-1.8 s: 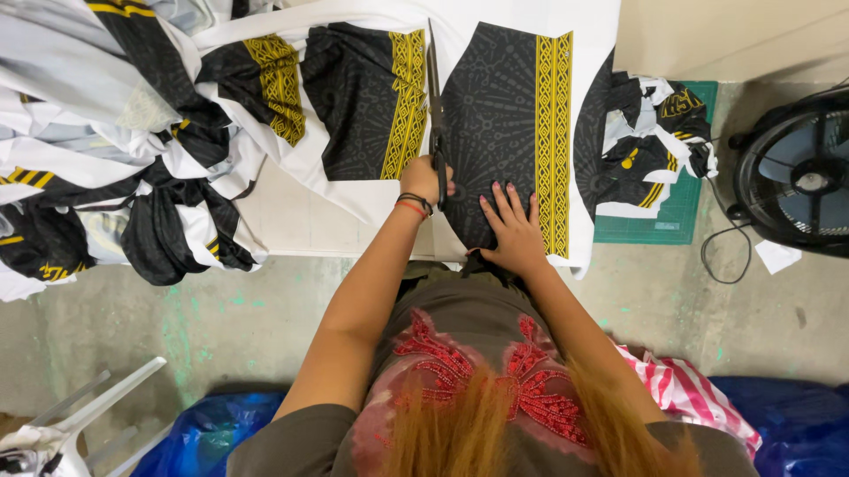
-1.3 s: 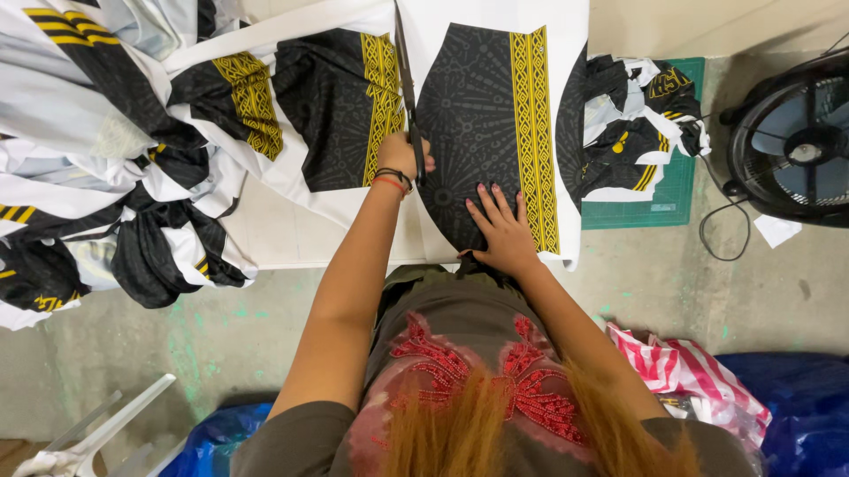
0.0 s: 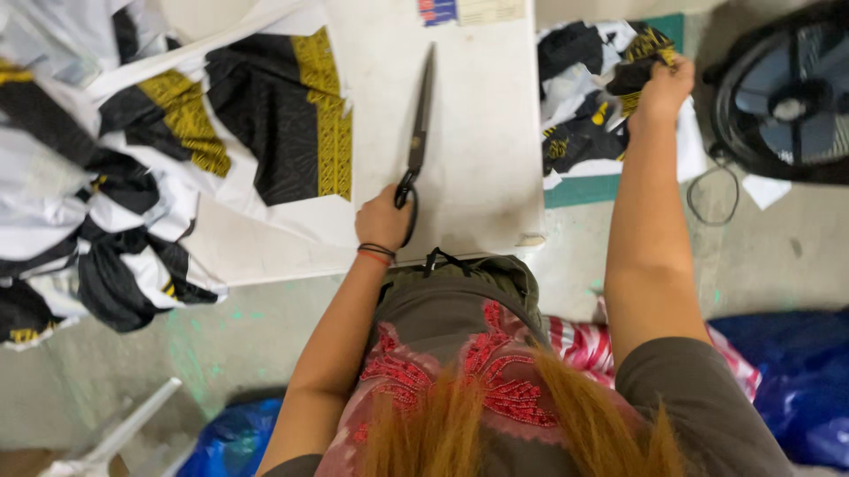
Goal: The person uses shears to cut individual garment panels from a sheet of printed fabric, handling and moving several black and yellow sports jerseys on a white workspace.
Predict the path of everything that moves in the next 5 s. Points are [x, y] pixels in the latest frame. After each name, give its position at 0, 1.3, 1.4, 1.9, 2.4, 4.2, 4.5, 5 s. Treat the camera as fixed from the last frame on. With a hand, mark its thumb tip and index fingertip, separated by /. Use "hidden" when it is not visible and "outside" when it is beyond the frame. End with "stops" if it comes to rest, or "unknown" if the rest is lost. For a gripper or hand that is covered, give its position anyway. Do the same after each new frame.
large black-handled shears: [417, 148] [419, 160] [416, 160] [419, 159] [483, 165] [493, 206] [493, 206] [497, 180]
cut black and yellow fabric panel: [643, 80] [671, 130] [713, 131] [714, 154] stops
white fabric sheet with black and yellow prints: [245, 126] [245, 126] [245, 126] [245, 126] [321, 128] [479, 57] [456, 70] [488, 55]
left hand: [406, 198]/[398, 190] [422, 213]/[399, 184] [420, 215]/[397, 184] [423, 222]/[401, 192] [388, 223]/[376, 212] [140, 141]/[137, 141] [198, 93]/[192, 93] [498, 201]/[491, 178]
right hand: [656, 61]/[668, 50] [738, 123]/[747, 116] [790, 128]/[800, 122] [657, 126]/[664, 116] [499, 164]/[491, 154] unknown

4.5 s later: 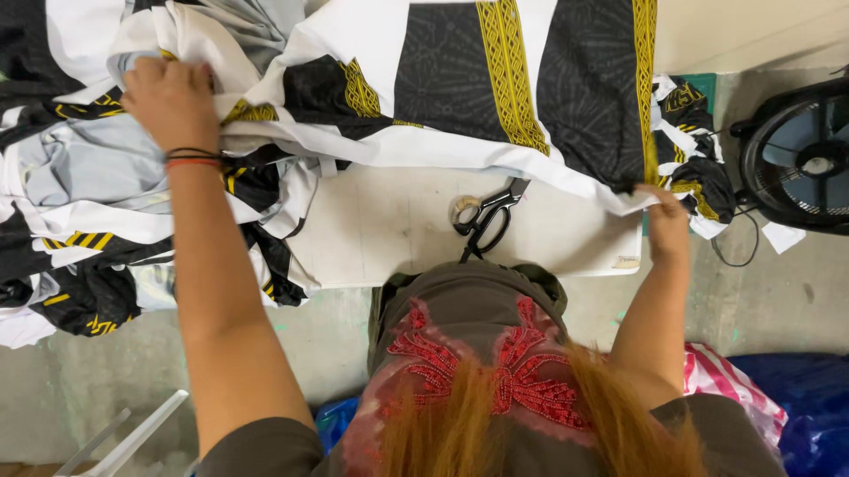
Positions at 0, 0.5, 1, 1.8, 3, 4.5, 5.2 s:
large black-handled shears: [494, 212] [499, 190] [510, 199] [486, 236] [468, 231] [471, 221] [463, 241]
white fabric sheet with black and yellow prints: [464, 86] [499, 75] [537, 51] [547, 69] [564, 84] [573, 101] [551, 104]
left hand: [219, 81]/[213, 81] [499, 209]/[494, 185] [487, 234]/[476, 227] [491, 270]/[477, 262] [478, 284]/[468, 270] [475, 275]/[464, 264] [472, 287]/[462, 274]
right hand: [643, 198]/[640, 186] [496, 154]/[489, 139] [488, 125]/[491, 124] [456, 113]/[442, 68] [500, 174]/[504, 126] [496, 201]/[513, 141] [423, 208]/[411, 172]

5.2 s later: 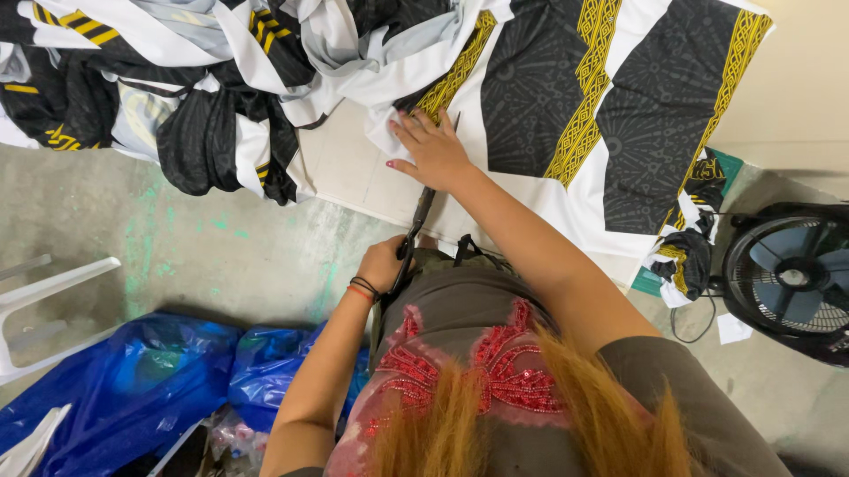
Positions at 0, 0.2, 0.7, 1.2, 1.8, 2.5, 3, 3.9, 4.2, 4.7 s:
large black-handled shears: [422, 212] [424, 200] [428, 194] [438, 191] [440, 186] [454, 159] [461, 147] [414, 213] [424, 213] [424, 205]
white fabric sheet with black and yellow prints: [557, 106] [554, 106] [558, 106] [559, 115] [556, 116] [551, 119] [548, 121] [540, 153] [525, 150] [519, 121]
left hand: [412, 259]/[408, 243] [409, 261]/[406, 242] [413, 253]/[410, 239] [423, 247]/[418, 234] [430, 235]/[420, 226] [441, 214]/[432, 205] [445, 208]/[438, 199] [391, 262]/[386, 253] [399, 257]/[392, 249] [396, 250]/[390, 240]
right hand: [394, 160]/[396, 119] [439, 153]/[436, 120] [465, 176]/[496, 127] [469, 187]/[501, 139] [470, 190]/[502, 142] [469, 197]/[501, 149] [468, 200]/[499, 152] [569, 232]/[614, 215] [523, 76]/[524, 46] [584, 39]/[599, 8]

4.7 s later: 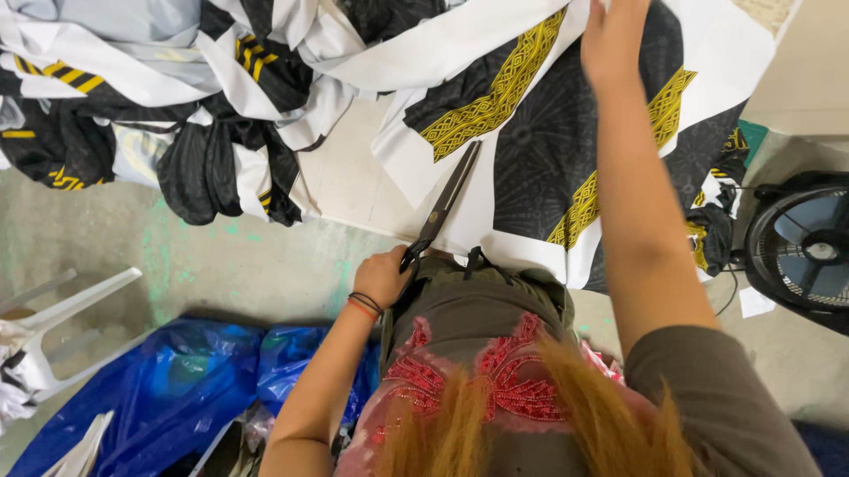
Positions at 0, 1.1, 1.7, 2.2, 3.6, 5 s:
large black-handled shears: [436, 215] [458, 215] [463, 204] [474, 192] [508, 160] [532, 170]
white fabric sheet with black and yellow prints: [531, 119] [572, 164] [564, 162] [564, 158] [567, 152] [594, 136]
left hand: [412, 263]/[405, 252] [434, 267]/[431, 248] [440, 255]/[434, 240] [450, 244]/[444, 231] [489, 217]/[479, 209] [507, 230]/[501, 214]
right hand: [598, 27]/outside [499, 184]/[550, 137] [497, 190]/[548, 142] [495, 192]/[547, 146] [495, 208]/[539, 157] [575, 143]/[632, 89]

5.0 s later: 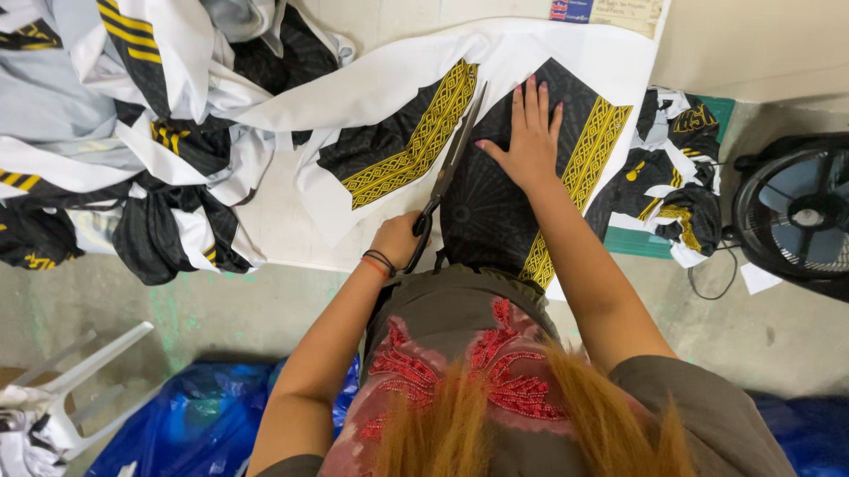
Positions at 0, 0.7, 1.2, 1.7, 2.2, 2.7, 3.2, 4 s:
large black-handled shears: [444, 176] [465, 166] [480, 153] [495, 132] [499, 119] [490, 122] [489, 143] [490, 139]
cut black and yellow fabric panel: hidden hidden hidden [562, 171] [557, 178] [569, 204] [692, 238] [697, 224]
white fabric sheet with black and yellow prints: [458, 139] [459, 147] [451, 135] [407, 125] stops
left hand: [428, 238]/[423, 222] [446, 227]/[438, 214] [462, 213]/[455, 203] [472, 192]/[464, 184] [472, 175]/[467, 173] [462, 173]/[460, 166] [444, 184]/[443, 173] [454, 180]/[434, 158]
right hand: [479, 146]/[520, 88] [476, 165]/[520, 103] [475, 174]/[516, 113] [477, 182]/[513, 122] [480, 193]/[508, 141] [548, 241]/[580, 211] [742, 268]/[747, 275] [601, 161]/[607, 151]

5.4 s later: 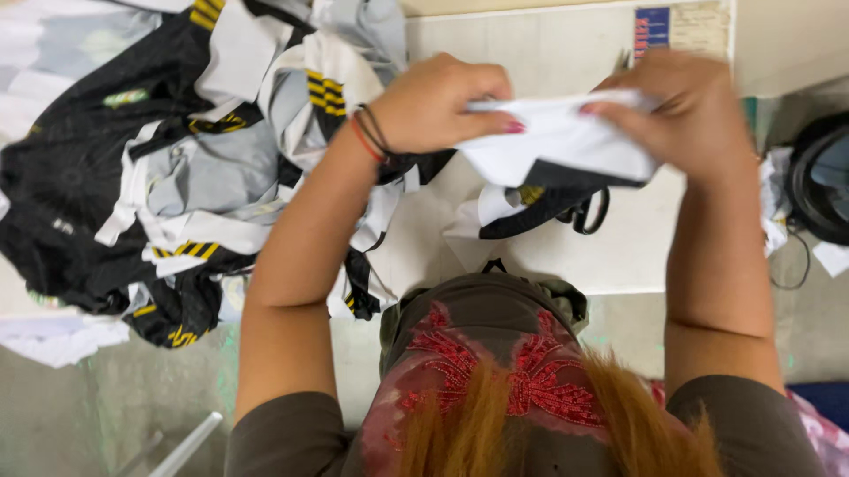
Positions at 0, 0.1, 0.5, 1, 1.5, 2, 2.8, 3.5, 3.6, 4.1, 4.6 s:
white fabric sheet with black and yellow prints: [557, 152] [590, 127] [564, 76] [537, 117] [501, 81] [454, 105] [452, 155] [451, 140] [452, 139] [432, 126] [419, 123]
left hand: [507, 131]/[495, 112] [480, 113]/[465, 89] [330, 19]/outside [498, 111]/[499, 74] [155, 77]/[140, 76] outside outside [477, 178]/[479, 141] [477, 179]/[480, 142] [476, 139]/[475, 103] [488, 131]/[484, 97]
right hand: [599, 108]/[606, 89] [692, 68]/[704, 48] [786, 61]/[793, 52] [592, 68]/[604, 83] [809, 61]/[808, 44] [832, 60]/outside [696, 75]/[712, 56] [563, 54]/[572, 25] [576, 48]/[588, 18] [576, 155]/[605, 129] [568, 138]/[603, 104]

